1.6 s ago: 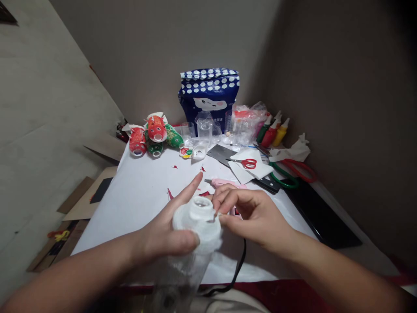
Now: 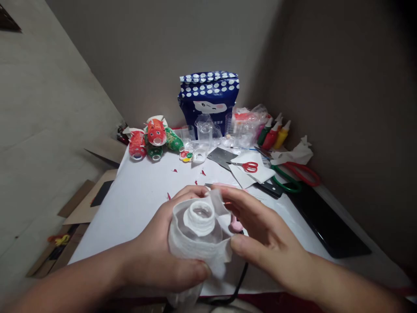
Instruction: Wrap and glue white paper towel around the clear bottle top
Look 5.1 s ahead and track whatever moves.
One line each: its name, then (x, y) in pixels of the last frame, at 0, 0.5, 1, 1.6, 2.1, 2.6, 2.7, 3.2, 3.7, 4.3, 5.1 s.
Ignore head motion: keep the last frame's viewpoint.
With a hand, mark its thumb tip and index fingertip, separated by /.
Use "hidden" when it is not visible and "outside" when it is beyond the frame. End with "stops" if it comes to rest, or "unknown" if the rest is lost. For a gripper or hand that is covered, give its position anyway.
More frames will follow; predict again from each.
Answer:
clear plastic bottle: (194, 248) (198, 248) (196, 252) (195, 267) (197, 276) (197, 262) (196, 259) (196, 265) (194, 259) (188, 240) (183, 226)
white paper towel strip: (197, 250) (199, 264) (180, 278) (176, 296) (170, 292) (173, 277) (172, 273) (172, 278) (170, 275) (172, 259) (175, 245)
left hand: (210, 275)/(222, 199) (217, 290)/(212, 228) (215, 304)/(203, 204) (219, 270)/(199, 193) outside/(208, 215) (223, 281)/(197, 215) (222, 285)/(197, 217) (226, 262)/(194, 219) (218, 267)/(197, 217) (207, 259)/(193, 226) (194, 244)/(184, 191)
right hand: (227, 237)/(218, 190) (219, 221)/(209, 219) (218, 226)/(203, 218) (205, 224)/(190, 217) (211, 228)/(195, 240) (215, 216)/(210, 238) (215, 216)/(209, 233) (219, 222)/(211, 231) (220, 225)/(218, 233) (218, 224)/(217, 230) (213, 234)/(211, 232)

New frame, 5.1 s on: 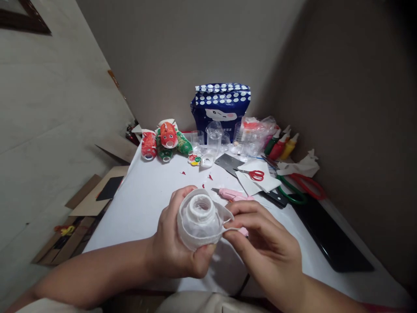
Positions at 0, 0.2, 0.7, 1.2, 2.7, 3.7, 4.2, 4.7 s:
clear plastic bottle: (201, 223) (202, 225) (204, 221) (207, 218) (205, 230) (206, 228) (205, 226) (201, 224)
white paper towel strip: (194, 239) (195, 242) (198, 233) (206, 222) (203, 239) (203, 243) (202, 241) (196, 236)
left hand: (208, 240)/(203, 192) (210, 244)/(202, 192) (216, 248)/(208, 191) (217, 233)/(209, 187) (216, 258)/(206, 191) (222, 249)/(216, 209) (220, 252)/(221, 206) (220, 246)/(207, 196)
right hand: (227, 233)/(227, 230) (227, 227)/(228, 230) (228, 222)/(231, 227) (232, 211)/(235, 216) (232, 226)/(233, 229) (231, 231)/(241, 227) (229, 231)/(237, 228) (224, 236)/(225, 242)

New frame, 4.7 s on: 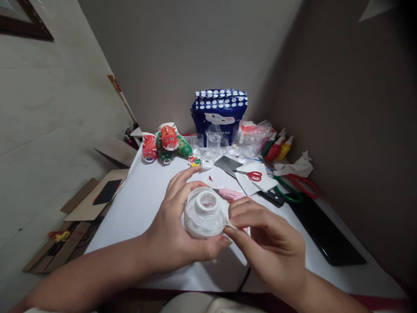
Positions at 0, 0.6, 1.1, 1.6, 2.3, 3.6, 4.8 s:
clear plastic bottle: (205, 219) (200, 217) (198, 216) (199, 214) (200, 215) (190, 209) (187, 200)
white paper towel strip: (202, 229) (198, 226) (199, 217) (197, 219) (198, 223) (186, 202) (176, 173)
pink hot glue gun: (231, 195) (231, 195) (231, 195) (231, 195) (231, 195) (237, 201) (258, 180)
left hand: (223, 239)/(211, 193) (215, 226)/(207, 189) (211, 215)/(205, 187) (212, 219)/(205, 188) (221, 223)/(206, 192) (201, 204)/(193, 177) (178, 175)/(180, 170)
right hand: (227, 229)/(230, 232) (227, 224)/(231, 227) (239, 209)/(249, 210) (219, 223)/(223, 227) (223, 216)/(224, 222) (233, 204)/(241, 200) (257, 196)/(244, 184)

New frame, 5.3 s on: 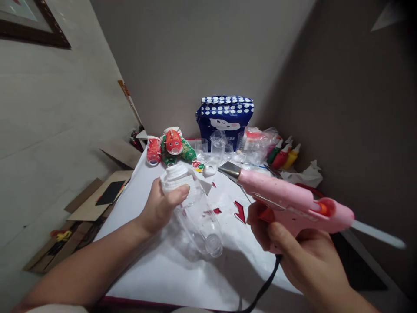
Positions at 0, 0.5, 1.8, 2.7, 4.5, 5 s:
clear plastic bottle: (194, 213) (200, 217) (207, 225) stops
white paper towel strip: (186, 197) (194, 219) (205, 234) (203, 232) (203, 229) (203, 228)
pink hot glue gun: (290, 207) (273, 213) (289, 240) (279, 206) hidden hidden
right hand: (264, 222)/(255, 221) (217, 218)/(224, 211) (228, 223)/(233, 226) (237, 213)/(254, 216) unknown

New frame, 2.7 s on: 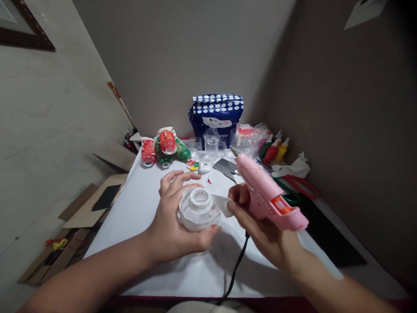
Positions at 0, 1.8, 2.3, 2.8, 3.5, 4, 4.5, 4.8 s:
white paper towel strip: (197, 223) (197, 221) (197, 221) (195, 222) (195, 220) (196, 220) (195, 216) (192, 212)
pink hot glue gun: (265, 195) hidden hidden (281, 260) (273, 266) (273, 265) (271, 262) (266, 206)
left hand: (212, 226)/(205, 195) (210, 225)/(206, 198) (209, 223)/(207, 201) (210, 224)/(207, 208) (212, 221)/(211, 186) (217, 224)/(211, 191) (215, 221)/(212, 193) (205, 213)/(202, 191)

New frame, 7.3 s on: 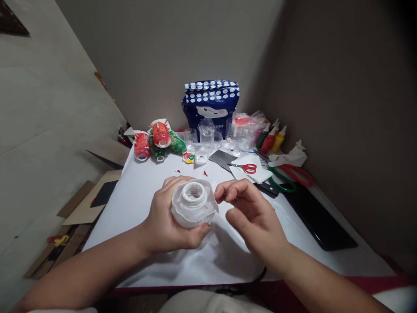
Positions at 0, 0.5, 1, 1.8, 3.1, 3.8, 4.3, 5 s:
clear plastic bottle: (194, 209) (196, 212) (197, 217) (203, 214) (204, 219) (201, 217) (199, 219) (203, 219)
white paper towel strip: (192, 219) (194, 224) (195, 231) (200, 228) (195, 235) (196, 221) (197, 222) (202, 219)
left hand: (208, 224)/(203, 191) (215, 225)/(205, 195) (207, 238)/(208, 199) (213, 246)/(208, 197) (218, 254)/(177, 158) (216, 258)/(184, 161) (218, 250)/(209, 182) (222, 255)/(211, 208)
right hand: (224, 208)/(230, 203) (208, 218)/(224, 202) (220, 220)/(220, 169) (210, 258)/(196, 180) (206, 271)/(202, 183) (217, 255)/(210, 181) (218, 229)/(207, 186) (207, 230)/(217, 182)

